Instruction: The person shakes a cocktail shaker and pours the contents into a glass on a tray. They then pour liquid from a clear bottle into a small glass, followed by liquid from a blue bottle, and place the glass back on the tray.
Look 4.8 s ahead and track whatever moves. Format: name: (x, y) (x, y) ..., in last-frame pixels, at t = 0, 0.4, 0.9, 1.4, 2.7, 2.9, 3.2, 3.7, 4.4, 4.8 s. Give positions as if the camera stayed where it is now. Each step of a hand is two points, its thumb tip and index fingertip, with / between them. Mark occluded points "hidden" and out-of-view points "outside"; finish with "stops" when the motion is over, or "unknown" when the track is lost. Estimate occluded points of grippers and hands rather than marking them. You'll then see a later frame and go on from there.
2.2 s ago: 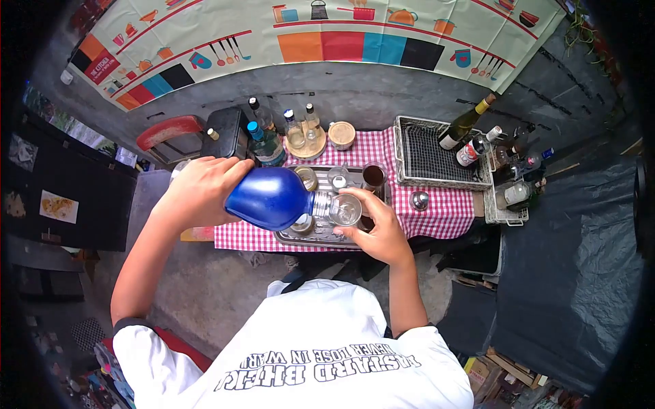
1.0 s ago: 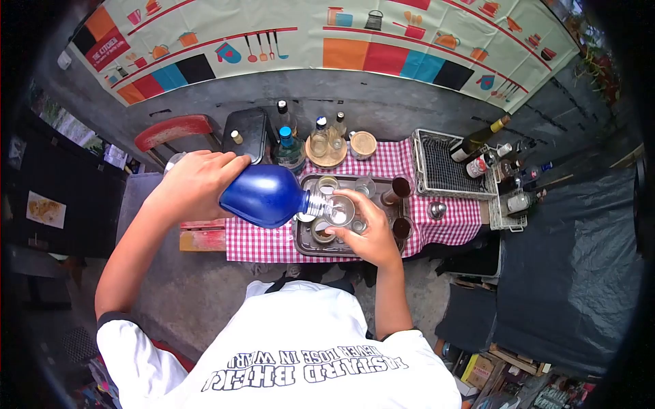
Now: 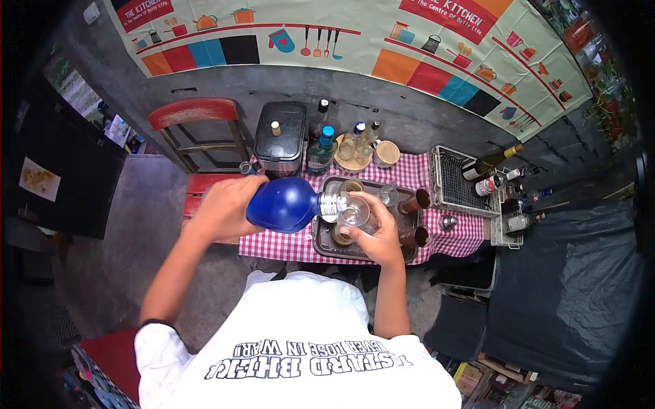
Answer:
blue glass bottle: (281, 204) (277, 224) (280, 217) (283, 220) (281, 221) (289, 219) (313, 218) (363, 218) (401, 215) (387, 208)
small clear shot glass: (354, 214) (346, 221) (345, 214) (346, 208) (340, 209) (347, 209) (380, 213) (442, 228) (455, 229) (444, 225)
left hand: (264, 223)/(268, 184) (280, 245)/(273, 212) (291, 232)/(272, 208) (290, 232)/(275, 207) (289, 234)/(276, 212) (295, 237)/(282, 207) (316, 238)/(302, 201) (346, 227)/(354, 193) (378, 217)/(399, 187) (357, 210)/(386, 176)
right hand: (340, 231)/(352, 193) (336, 236)/(344, 209) (339, 223)/(346, 203) (343, 217)/(347, 195) (334, 221)/(341, 198) (337, 222)/(345, 196) (370, 233)/(378, 195) (431, 248)/(441, 212) (448, 247)/(455, 214) (435, 244)/(443, 211)

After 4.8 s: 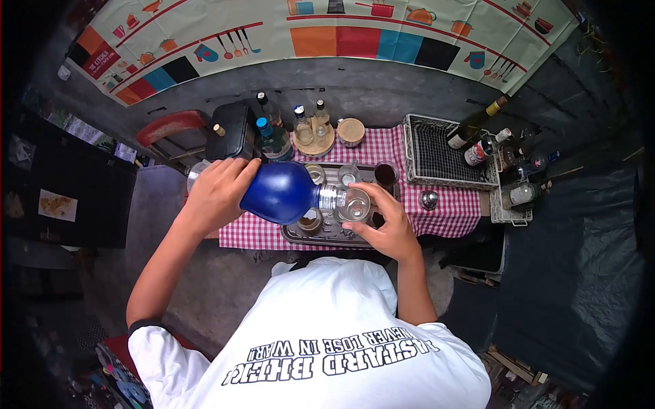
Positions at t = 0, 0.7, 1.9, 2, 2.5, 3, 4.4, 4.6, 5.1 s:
blue glass bottle: (275, 191) (235, 192) (196, 195) (194, 195) (185, 198) (185, 201) (246, 213) (250, 211) (253, 210)
small clear shot glass: (354, 204) (309, 206) (258, 209) (256, 210) (249, 214) (248, 216) (299, 203) (296, 199) (287, 195)
left hand: (248, 196)/(258, 159) (206, 199)/(217, 161) (171, 197)/(181, 169) (170, 198)/(180, 170) (166, 196)/(174, 175) (165, 199)/(172, 178) (254, 223)/(238, 203) (259, 222)/(243, 201) (260, 219)/(246, 198)
right hand: (343, 228)/(350, 186) (299, 229)/(304, 187) (247, 228)/(255, 193) (247, 229)/(254, 194) (241, 232)/(246, 198) (239, 234)/(245, 199) (290, 212)/(298, 192) (290, 207)/(297, 186) (287, 205)/(292, 183)

